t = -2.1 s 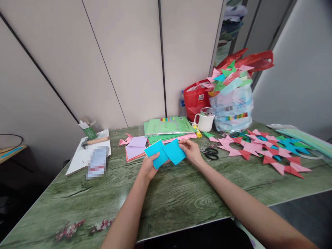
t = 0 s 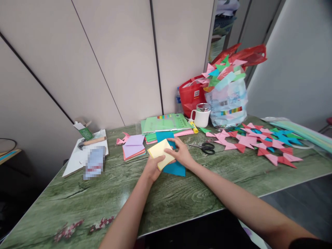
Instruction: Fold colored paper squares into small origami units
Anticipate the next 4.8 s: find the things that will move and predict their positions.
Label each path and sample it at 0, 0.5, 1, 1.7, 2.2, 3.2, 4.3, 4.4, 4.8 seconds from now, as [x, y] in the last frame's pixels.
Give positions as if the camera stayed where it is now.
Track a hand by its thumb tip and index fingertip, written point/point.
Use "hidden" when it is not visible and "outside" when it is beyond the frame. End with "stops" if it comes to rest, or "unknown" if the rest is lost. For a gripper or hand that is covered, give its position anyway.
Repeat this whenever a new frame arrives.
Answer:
stack of colored paper squares: [161, 155] [146, 148] [152, 151] [160, 154] [155, 152] [159, 156] [162, 155] [161, 157] [147, 149]
blue paper square: [165, 137] [175, 132] [178, 134] [178, 139] [178, 139] [178, 139] hidden hidden hidden
cream paper square: [161, 154] [172, 146] [173, 160] [173, 160] [173, 160] hidden hidden hidden hidden
yellow paper square: hidden [146, 147] [152, 150] [161, 153] [170, 143] [172, 163] stops
yellow paper square: hidden hidden hidden hidden [154, 152] [165, 151] [179, 140] stops
green paper square: hidden hidden hidden hidden hidden [155, 159] [163, 153] [167, 148] [171, 149]
yellow paper square: hidden hidden hidden hidden hidden hidden hidden [162, 161] [147, 148]
left hand: [166, 156]/[164, 145] [152, 149]/[148, 138] [157, 152]/[154, 141] [165, 156]/[162, 145] [160, 154]/[156, 142] [166, 157]/[163, 144] [164, 152]/[165, 146] [167, 157]/[165, 145] [153, 151]/[147, 140]
right hand: [167, 149]/[167, 139] [175, 142]/[175, 138] [180, 140]/[177, 134] [168, 147]/[169, 145] [176, 140]/[175, 137] [170, 147]/[173, 146] [166, 153]/[168, 147] [168, 149]/[171, 146] [174, 147]/[176, 139]

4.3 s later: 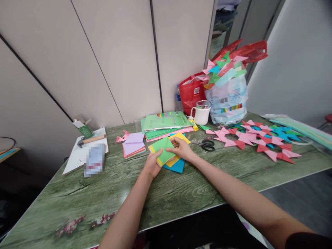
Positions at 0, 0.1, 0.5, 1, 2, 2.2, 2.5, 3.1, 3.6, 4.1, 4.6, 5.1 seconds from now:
stack of colored paper squares: [162, 152] [161, 154] [147, 146] [159, 150] [154, 146] [159, 150] [158, 151] [159, 150] [162, 151] [159, 148] [161, 151] [149, 145]
green paper square: [164, 149] [167, 145] [171, 145] [175, 159] stops
yellow paper square: hidden [162, 158] [147, 145] [159, 149] [179, 140] [176, 143] hidden hidden hidden hidden hidden hidden
green paper square: hidden hidden hidden hidden [156, 144] [164, 146] [172, 141] [176, 143] hidden hidden hidden hidden
yellow paper square: hidden hidden hidden hidden [146, 150] [152, 152] [158, 151] [159, 150] [166, 147] [177, 136] [185, 136] [185, 136]
cream paper square: hidden hidden hidden hidden hidden hidden hidden hidden hidden [162, 146] [167, 148] [172, 140]
left hand: [164, 149]/[165, 143] [167, 153]/[165, 142] [153, 148]/[147, 137] [164, 153]/[160, 142] [158, 151]/[153, 140] [164, 153]/[159, 141] [164, 152]/[160, 141] [164, 152]/[161, 142] [167, 156]/[164, 143] [163, 151]/[157, 140] [167, 153]/[163, 142] [155, 147]/[150, 138]
right hand: [166, 150]/[169, 144] [168, 146]/[171, 143] [174, 144]/[176, 136] [169, 146]/[172, 146] [187, 135]/[188, 130] [174, 139]/[174, 136] [175, 140]/[177, 139] [176, 137]/[176, 136] [169, 146]/[173, 143] [182, 135]/[181, 133] [170, 144]/[171, 140] [176, 138]/[177, 136]

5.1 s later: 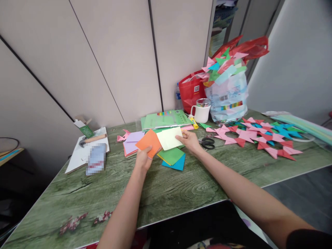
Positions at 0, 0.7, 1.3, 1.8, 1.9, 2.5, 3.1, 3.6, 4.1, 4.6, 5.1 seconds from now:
stack of colored paper squares: [149, 144] [143, 141] [158, 149] [157, 148] [158, 147] [141, 143] [163, 150] [168, 148] [169, 148] [172, 141] [176, 137]
cream paper square: [170, 138] [172, 140] [172, 159] [172, 159] [172, 159] [172, 159] hidden hidden hidden hidden hidden
cream paper square: hidden [145, 136] [166, 142] [179, 138] [181, 133] stops
orange paper square: [149, 143] [141, 148] [153, 148] [158, 147] [159, 147] [169, 148] hidden hidden hidden [170, 142] [170, 142]
left hand: [155, 146]/[150, 137] [147, 144]/[142, 137] [164, 148]/[160, 139] [160, 147]/[157, 140] [162, 148]/[159, 140] [139, 139]/[141, 135] [152, 136]/[160, 138] [161, 134]/[165, 134] [164, 136]/[163, 136] [166, 129]/[167, 128] [171, 128]/[173, 130]
right hand: [175, 137]/[176, 135] [175, 138]/[175, 138] [170, 143]/[172, 140] [182, 133]/[183, 131] [174, 136]/[175, 136] [174, 149]/[174, 141] [165, 147]/[168, 143] [171, 148]/[170, 144] [173, 150]/[170, 146] [179, 141]/[172, 139] [181, 133]/[176, 137]

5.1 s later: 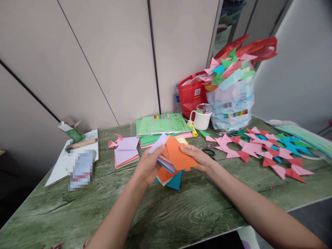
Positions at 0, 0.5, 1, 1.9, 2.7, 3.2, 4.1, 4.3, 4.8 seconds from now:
stack of colored paper squares: [174, 155] [171, 157] [172, 155] [180, 152] [181, 155] stops
left hand: [168, 145]/[170, 146] [165, 154]/[158, 141] [168, 155]/[168, 150] [177, 151]/[175, 146] [178, 160]/[172, 145] [180, 159]/[178, 157] [182, 164]/[176, 146] [183, 164]/[174, 143] [184, 162]/[175, 149]
right hand: [179, 149]/[174, 152] [178, 151]/[173, 151] [178, 150]/[172, 150] [181, 147]/[176, 146] [178, 149]/[172, 150] [177, 151]/[171, 151] stops

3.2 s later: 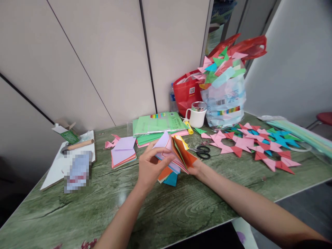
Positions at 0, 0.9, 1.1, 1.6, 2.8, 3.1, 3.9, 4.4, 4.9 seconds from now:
stack of colored paper squares: [175, 153] [175, 153] [175, 153] [177, 154] [167, 152] [171, 144] [168, 152] [168, 148] [176, 143]
pink paper square: hidden [170, 153] [170, 152] [172, 153] [151, 138] [140, 142] [161, 167] stops
lavender paper square: hidden hidden hidden hidden hidden hidden hidden [160, 133] [146, 154]
left hand: [174, 156]/[172, 154] [176, 161]/[170, 143] [177, 161]/[168, 141] [178, 159]/[169, 147] [144, 140]/[144, 143] [132, 145]/[128, 148] [158, 148]/[155, 148] [153, 146]/[149, 158] [138, 149]/[140, 157]
right hand: [173, 149]/[167, 149] [172, 151]/[168, 151] [172, 150]/[167, 150] [172, 147]/[167, 151] [173, 150]/[167, 148] [178, 143]/[175, 140] [176, 148]/[170, 147] [176, 147]/[171, 143] [179, 143]/[175, 139]

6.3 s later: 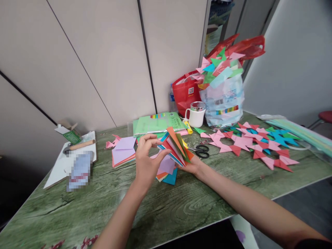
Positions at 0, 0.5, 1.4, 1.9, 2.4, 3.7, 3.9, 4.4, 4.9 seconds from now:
stack of colored paper squares: [175, 147] [175, 148] [174, 148] [173, 148] [173, 145] [178, 147] [177, 148] [177, 147] [177, 141]
red paper square: hidden hidden [171, 148] [172, 153] [165, 132] [167, 172] stops
left hand: [169, 150]/[164, 145] [169, 149]/[165, 146] [173, 152]/[166, 147] [167, 148]/[170, 146] [150, 131]/[161, 129] [167, 147]/[164, 139] [166, 146]/[163, 136] [166, 147]/[162, 144] [169, 143]/[169, 144]
right hand: [174, 145]/[171, 147] [174, 146]/[172, 146] [173, 147]/[170, 145] [173, 147]/[171, 146] [175, 144]/[172, 145] [173, 146]/[171, 147] [173, 148]/[175, 149] [174, 146]/[172, 147] [177, 141]/[173, 140]

